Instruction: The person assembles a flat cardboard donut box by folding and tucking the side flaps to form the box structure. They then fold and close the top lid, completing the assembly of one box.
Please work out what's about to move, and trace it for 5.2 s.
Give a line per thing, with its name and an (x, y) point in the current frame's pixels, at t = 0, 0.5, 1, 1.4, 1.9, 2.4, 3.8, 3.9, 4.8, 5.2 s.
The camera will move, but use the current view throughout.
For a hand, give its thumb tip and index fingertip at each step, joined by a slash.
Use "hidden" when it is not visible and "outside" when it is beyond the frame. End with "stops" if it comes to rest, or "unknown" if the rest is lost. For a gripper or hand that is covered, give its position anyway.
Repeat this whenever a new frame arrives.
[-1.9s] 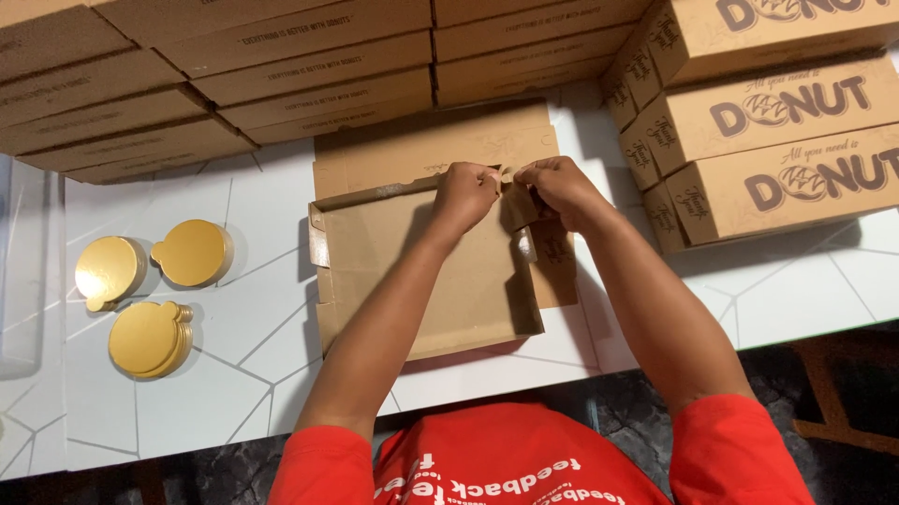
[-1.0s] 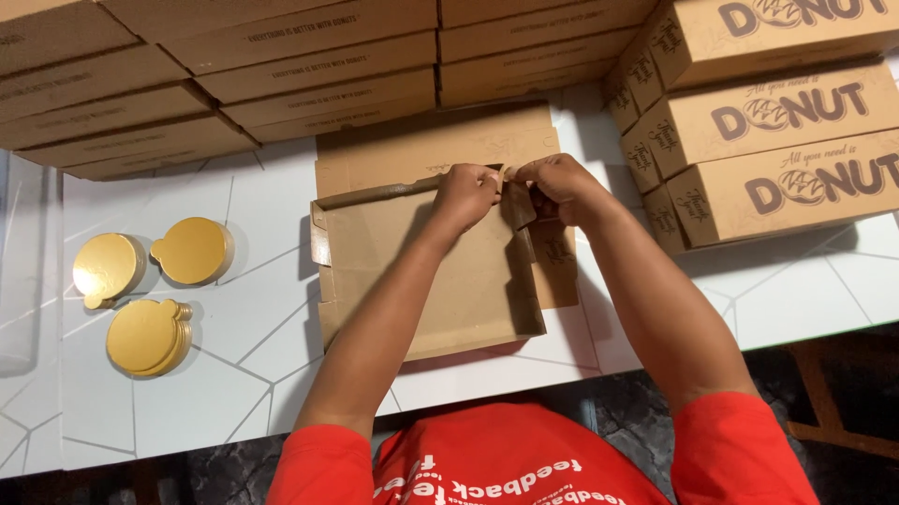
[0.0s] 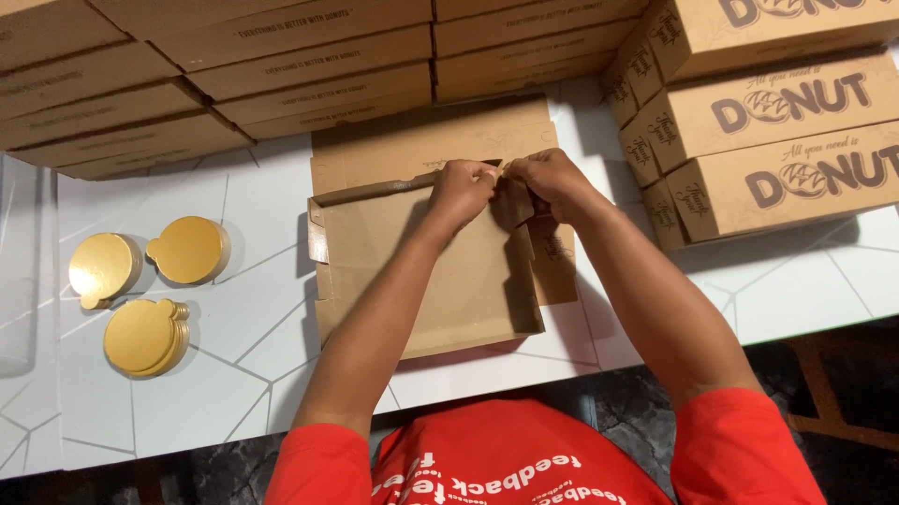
brown cardboard donut box: (424, 262) (422, 262) (421, 264) (425, 265) (429, 265) (450, 254) (451, 245) (452, 245) (448, 237) (445, 234)
left hand: (493, 175)/(500, 172) (497, 176)/(501, 172) (496, 178)/(499, 175) (489, 181)/(496, 171) (363, 195)/(342, 169) (338, 220)/(331, 222) (347, 225)/(341, 236) (347, 224)/(340, 236) (356, 257)/(345, 246) (372, 281)/(344, 247)
right hand: (510, 171)/(509, 182) (511, 173)/(508, 185) (517, 175)/(518, 185) (512, 173)/(513, 184) (515, 179)/(521, 171) (527, 166)/(535, 170) (532, 157)/(533, 166) (533, 160)/(536, 164) (554, 209)/(554, 173) (528, 169)/(529, 131)

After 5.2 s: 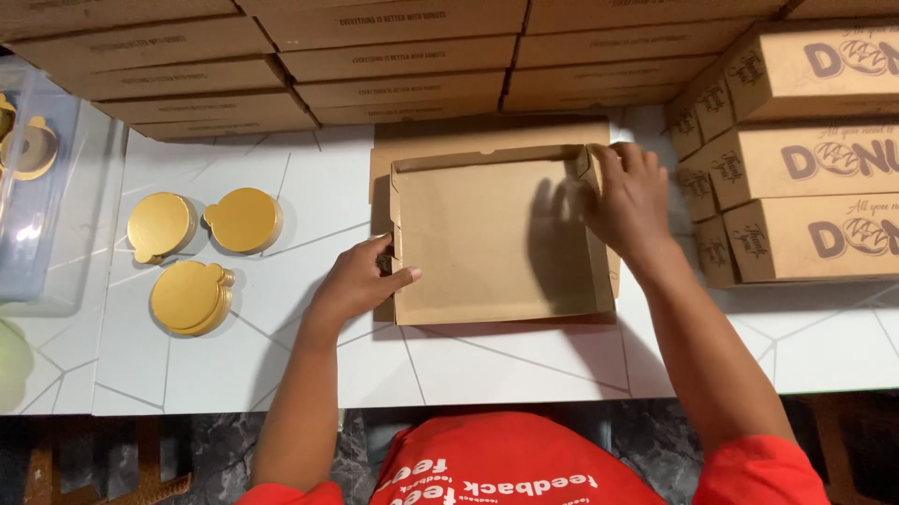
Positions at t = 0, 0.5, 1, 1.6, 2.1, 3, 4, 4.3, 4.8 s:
left hand: (426, 272)/(399, 236) (417, 286)/(389, 257) (412, 281)/(383, 261) (413, 269)/(375, 254) (423, 289)/(405, 245) (425, 290)/(407, 245) (412, 276)/(403, 260) (394, 283)/(399, 287) (397, 271)/(404, 286)
right hand: (587, 186)/(594, 149) (448, 211)/(450, 209) (414, 196)/(428, 195) (532, 173)/(528, 177) (542, 160)/(544, 140) (412, 255)/(418, 259) (412, 263)/(417, 272) (417, 264)/(416, 273) (427, 274)/(426, 276)

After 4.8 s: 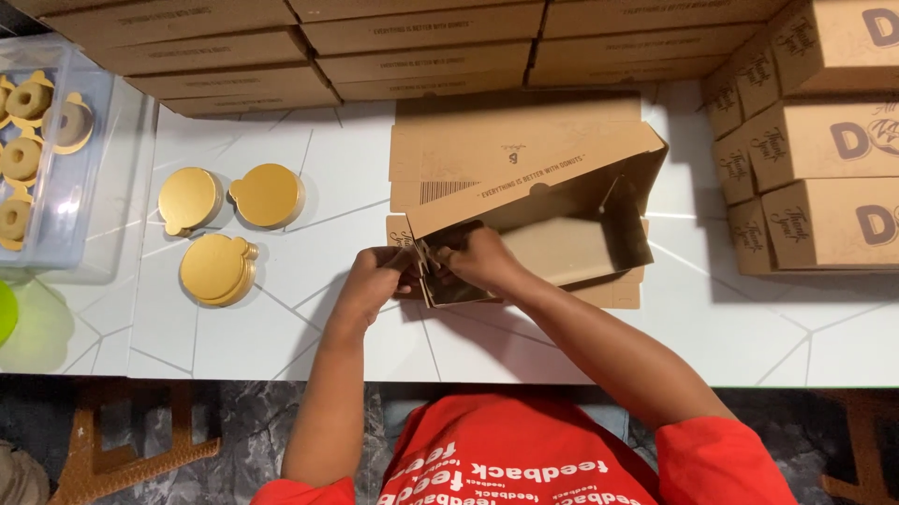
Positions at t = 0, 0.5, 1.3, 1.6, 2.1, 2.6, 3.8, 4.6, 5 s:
left hand: (414, 249)/(421, 265) (424, 240)/(429, 261) (420, 230)/(420, 250) (421, 230)/(421, 247) (425, 233)/(423, 248) (413, 245)/(414, 251) (413, 243)/(415, 255) (432, 265)/(420, 223) (416, 257)/(411, 219)
right hand: (444, 253)/(444, 255) (436, 252)/(449, 254) (422, 237)/(420, 235) (425, 237)/(423, 229) (426, 246)/(422, 233) (431, 241)/(425, 231) (426, 281)/(437, 265) (436, 292)/(448, 267) (437, 290)/(451, 265)

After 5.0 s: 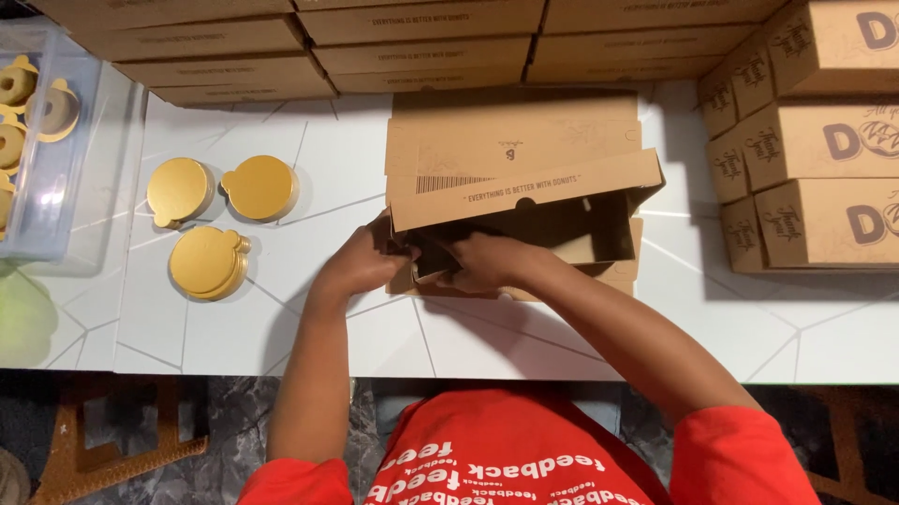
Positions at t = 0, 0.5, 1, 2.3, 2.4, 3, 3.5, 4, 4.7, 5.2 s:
brown cardboard donut box: (523, 222) (516, 222) (513, 216) (499, 220) (496, 221) (498, 217) (505, 217) (505, 227) (497, 222) (496, 211)
left hand: (411, 256)/(406, 217) (399, 241)/(400, 218) (471, 290)/(467, 251) (440, 276)/(446, 271) (437, 277)/(446, 269) (438, 274)/(442, 270) (397, 226)/(355, 185) (386, 229)/(393, 191) (518, 290)/(509, 250) (549, 291)/(539, 253)
right hand: (432, 289)/(446, 264) (514, 287)/(512, 260) (500, 281)/(494, 251) (540, 290)/(535, 265) (520, 280)/(517, 251) (543, 285)/(539, 261) (572, 280)/(541, 257) (566, 276)/(540, 264) (560, 277)/(535, 260) (621, 202)/(624, 134)

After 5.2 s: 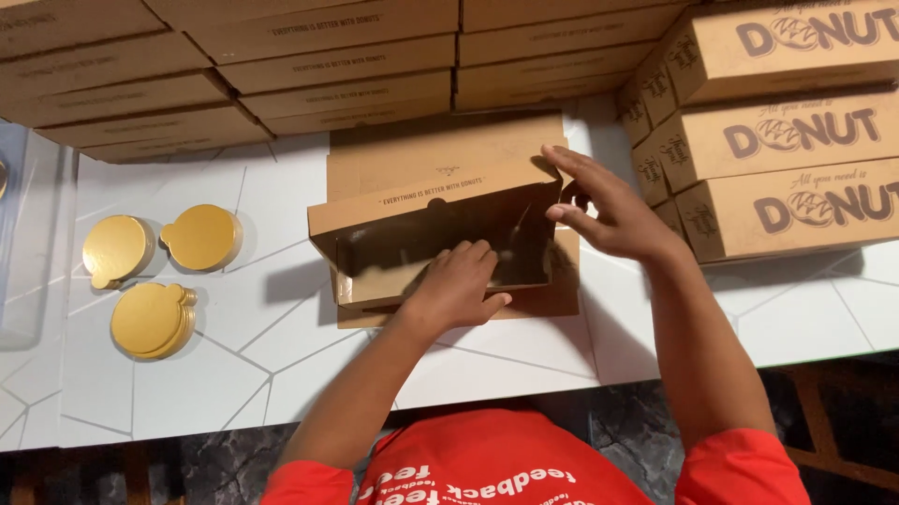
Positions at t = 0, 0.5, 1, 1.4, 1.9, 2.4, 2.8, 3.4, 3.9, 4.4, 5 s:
left hand: (502, 303)/(490, 266) (525, 299)/(517, 249) (507, 297)/(551, 255) (508, 304)/(554, 262) (535, 278)/(535, 249) (537, 270)/(519, 248) (542, 237)/(524, 261) (541, 246)/(531, 267) (540, 256)/(528, 271) stops
right hand: (552, 212)/(545, 148) (563, 230)/(558, 191) (546, 204)/(547, 210) (529, 195)/(535, 207) (547, 246)/(549, 209) (568, 187)/(561, 208) (554, 223)/(541, 224) (563, 247)/(557, 245) (569, 246)/(558, 245) (558, 234)/(548, 242) (552, 231)/(544, 240)

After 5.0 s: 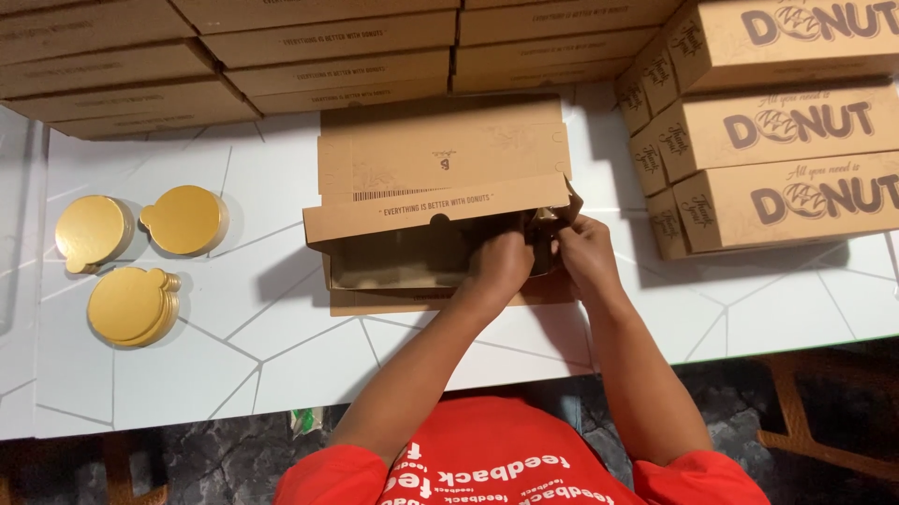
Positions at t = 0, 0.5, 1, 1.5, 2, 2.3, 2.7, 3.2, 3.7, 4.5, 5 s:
left hand: (530, 247)/(519, 257) (532, 248)/(523, 261) (537, 247)/(523, 258) (542, 251)/(520, 262) (550, 248)/(532, 256) (543, 246)/(529, 262) (537, 243)/(529, 261) (539, 249)/(525, 263) (545, 243)/(535, 247) (354, 275)/(338, 262) (356, 244)/(354, 223)
right hand: (550, 221)/(541, 229) (544, 222)/(541, 232) (547, 223)/(545, 232) (544, 218)/(540, 214) (555, 240)/(551, 232) (560, 229)/(555, 237) (559, 231)/(557, 240) (558, 231)/(553, 230) (553, 230)/(549, 226) (568, 247)/(563, 240) (568, 240)/(561, 247)

